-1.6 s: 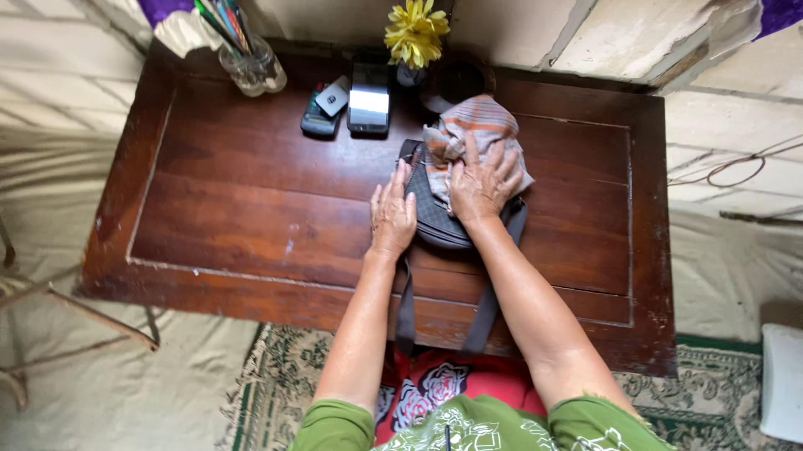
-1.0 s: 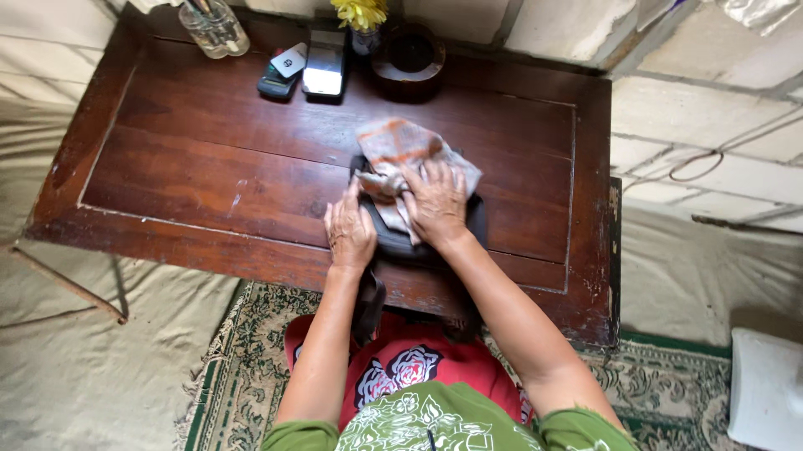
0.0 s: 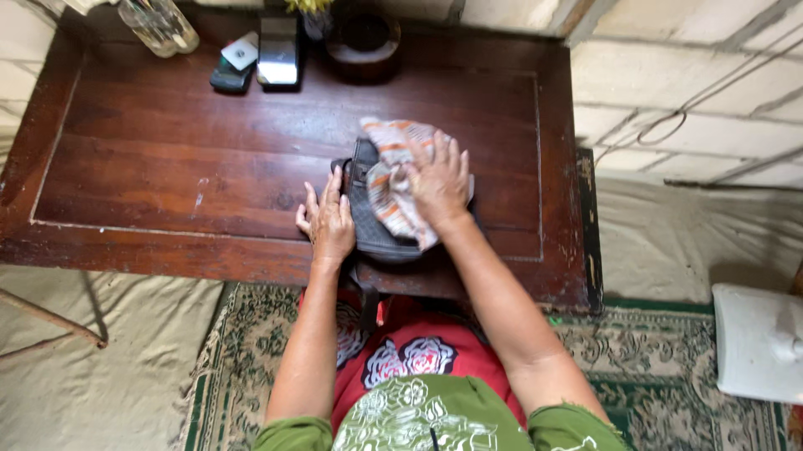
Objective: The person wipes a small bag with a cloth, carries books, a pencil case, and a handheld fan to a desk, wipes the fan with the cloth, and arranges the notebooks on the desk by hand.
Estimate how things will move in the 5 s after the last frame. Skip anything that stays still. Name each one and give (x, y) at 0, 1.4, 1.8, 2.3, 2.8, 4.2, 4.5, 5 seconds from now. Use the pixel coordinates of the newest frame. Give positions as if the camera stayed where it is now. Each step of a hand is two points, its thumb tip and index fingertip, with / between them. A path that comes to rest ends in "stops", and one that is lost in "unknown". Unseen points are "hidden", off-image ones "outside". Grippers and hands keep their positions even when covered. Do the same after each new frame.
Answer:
small black shoulder bag: (391, 207) (414, 177) (382, 184) (381, 191) (381, 190) (394, 191) stops
grey and orange checked cloth: (413, 178) (395, 149) (419, 162) (410, 163) (421, 186) (454, 171) (434, 190) (437, 184)
left hand: (346, 200)/(337, 169) (377, 197)/(363, 160) (349, 197)/(319, 171) (342, 196)/(323, 178) (341, 194)/(324, 177) (309, 156)/(276, 140) (352, 190)/(341, 167) (347, 178)/(342, 175)
right hand: (404, 165)/(409, 137) (368, 156)/(381, 123) (415, 157)/(420, 134) (407, 166)/(408, 137) (415, 184)/(412, 165) (474, 159)/(474, 138) (427, 186)/(425, 164) (433, 181)/(429, 156)

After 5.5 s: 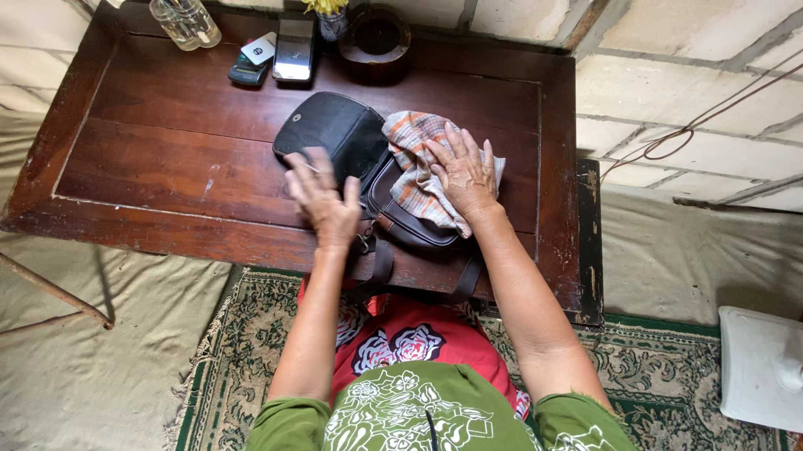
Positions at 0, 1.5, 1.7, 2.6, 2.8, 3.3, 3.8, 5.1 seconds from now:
small black shoulder bag: (395, 190) (394, 183) (396, 184) (373, 151) (372, 155) (393, 187) stops
grey and orange checked cloth: (435, 169) (413, 165) (424, 154) (422, 154) (431, 168) (449, 169) (436, 191) (492, 177)
left hand: (347, 175)/(296, 153) (363, 191)/(364, 177) (381, 206)/(372, 185) (345, 172)/(361, 170) (337, 169)/(348, 165) (364, 179)/(354, 168) (358, 183)/(352, 167) (353, 189)/(316, 157)
right hand: (430, 167)/(427, 143) (399, 164)/(400, 135) (416, 141)/(426, 115) (440, 114)/(438, 104) (445, 148)/(442, 138) (465, 120)/(486, 103) (404, 171)/(411, 137) (419, 161)/(423, 139)

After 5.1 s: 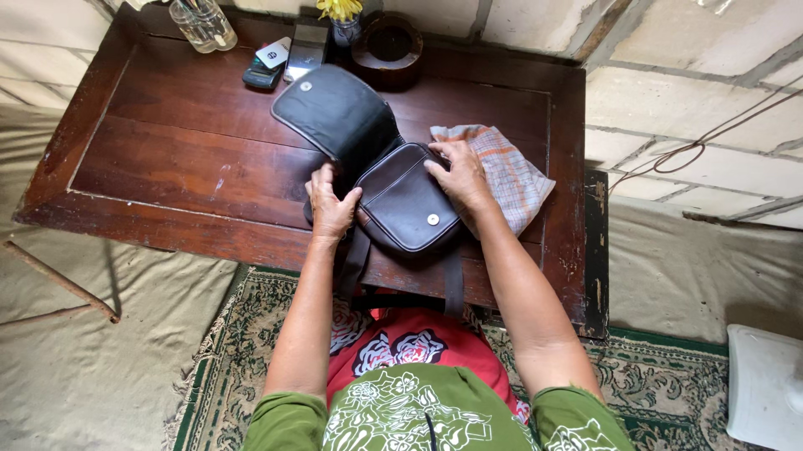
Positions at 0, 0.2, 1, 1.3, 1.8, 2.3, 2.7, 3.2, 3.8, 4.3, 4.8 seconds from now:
small black shoulder bag: (399, 190) (398, 192) (391, 192) (379, 178) (372, 146) (386, 150) stops
left hand: (360, 189)/(326, 157) (350, 191)/(341, 168) (364, 206)/(323, 171) (347, 187)/(313, 149) (340, 170)/(305, 142) (346, 189)/(315, 157) (332, 204)/(324, 186) (339, 190)/(329, 154) (318, 161)/(283, 143) (326, 169)/(250, 149) (410, 233)/(400, 205)
right hand: (426, 165)/(431, 143) (463, 120)/(445, 132) (427, 183)/(430, 150) (413, 181)/(426, 153) (410, 157)/(431, 130) (423, 163)/(451, 138) (445, 175)/(461, 154) (464, 149)/(481, 135) (459, 136)/(467, 114) (451, 150)/(488, 96) (493, 121)/(528, 107)

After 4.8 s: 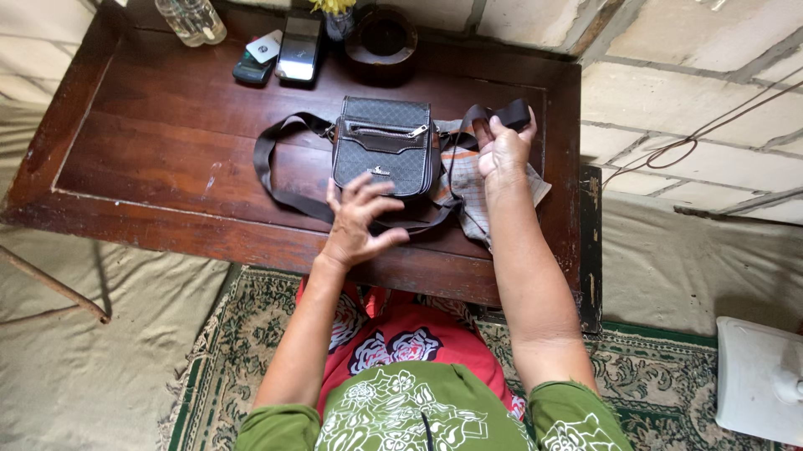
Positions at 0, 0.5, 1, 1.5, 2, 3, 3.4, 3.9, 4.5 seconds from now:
left hand: (408, 233)/(398, 204) (382, 201)/(377, 200) (343, 174)/(342, 174) (372, 191)/(376, 158) (373, 170)/(364, 148) (366, 162)/(365, 166) (334, 154)/(340, 161) (238, 156)/(244, 160) (410, 207)/(409, 199)
right hand: (491, 117)/(526, 103) (464, 149)/(469, 120) (425, 196)/(423, 179) (415, 175)/(408, 170) (392, 199)/(389, 150) (377, 185)/(381, 148) (389, 181)/(395, 146) (442, 157)/(447, 129) (442, 148)/(451, 118)

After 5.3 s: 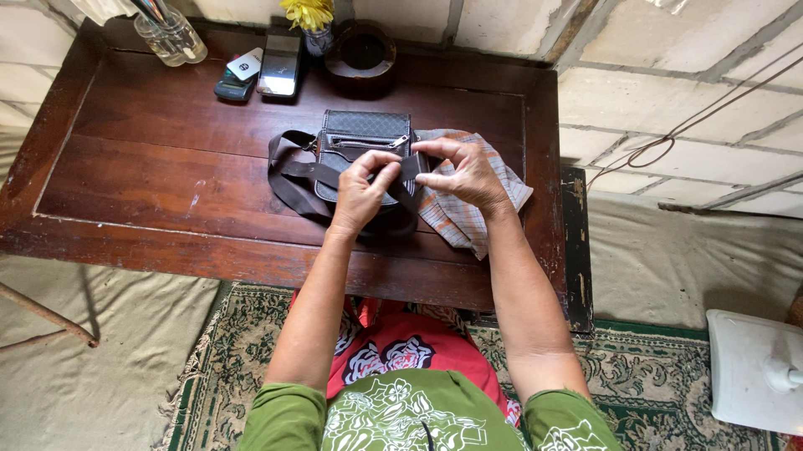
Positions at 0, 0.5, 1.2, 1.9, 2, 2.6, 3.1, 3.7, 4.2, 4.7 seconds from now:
small black shoulder bag: (365, 160) (364, 161) (370, 177) (369, 173) (371, 174) (371, 184) (374, 181) (381, 186) stops
left hand: (397, 165)/(399, 160) (373, 161)/(372, 158) (351, 190)/(335, 173) (383, 235)/(380, 221) (380, 229)/(376, 223) (333, 154)/(333, 141) (341, 182)/(317, 129) (369, 171)/(353, 161) (413, 190)/(400, 144) (400, 188)/(383, 184)
right hand: (417, 180)/(413, 147) (410, 188)/(404, 156) (444, 180)/(445, 157) (448, 162)/(449, 145) (449, 164)/(451, 146) (417, 178)/(411, 140) (413, 187)/(414, 154) (424, 169)/(427, 150) (422, 174)/(425, 154) (425, 161)/(428, 150)

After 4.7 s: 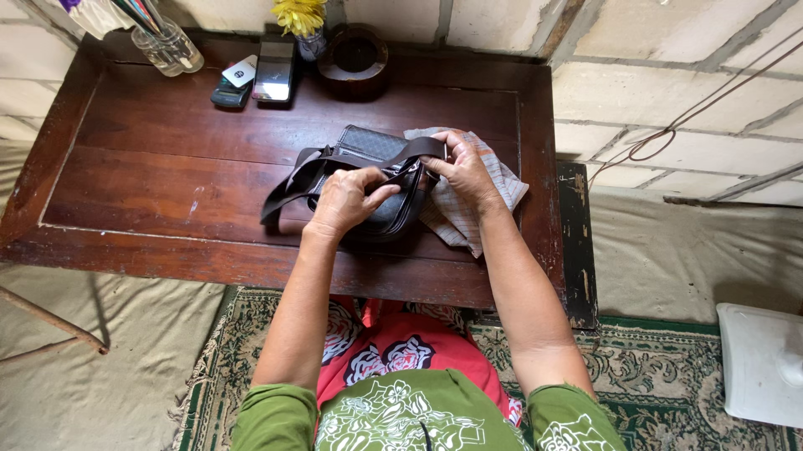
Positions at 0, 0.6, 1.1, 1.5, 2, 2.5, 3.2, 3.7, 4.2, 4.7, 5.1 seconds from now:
left hand: (397, 184)/(381, 180) (355, 159)/(343, 137) (362, 184)/(347, 187) (336, 165)/(321, 150) (275, 155)/(223, 136) (281, 168)/(244, 153) (266, 163)/(249, 143) (258, 162)/(225, 151) (255, 159)/(220, 146) (249, 173)/(228, 160) (260, 182)/(251, 168)
right hand: (421, 157)/(424, 145) (425, 153)/(424, 152) (417, 195)/(411, 167) (416, 186)/(408, 124) (445, 169)/(435, 130) (421, 179)/(420, 157) (431, 213)/(431, 183) (430, 223)/(432, 210) (430, 197)/(421, 184) (388, 219)/(380, 198) (429, 200)/(417, 197)

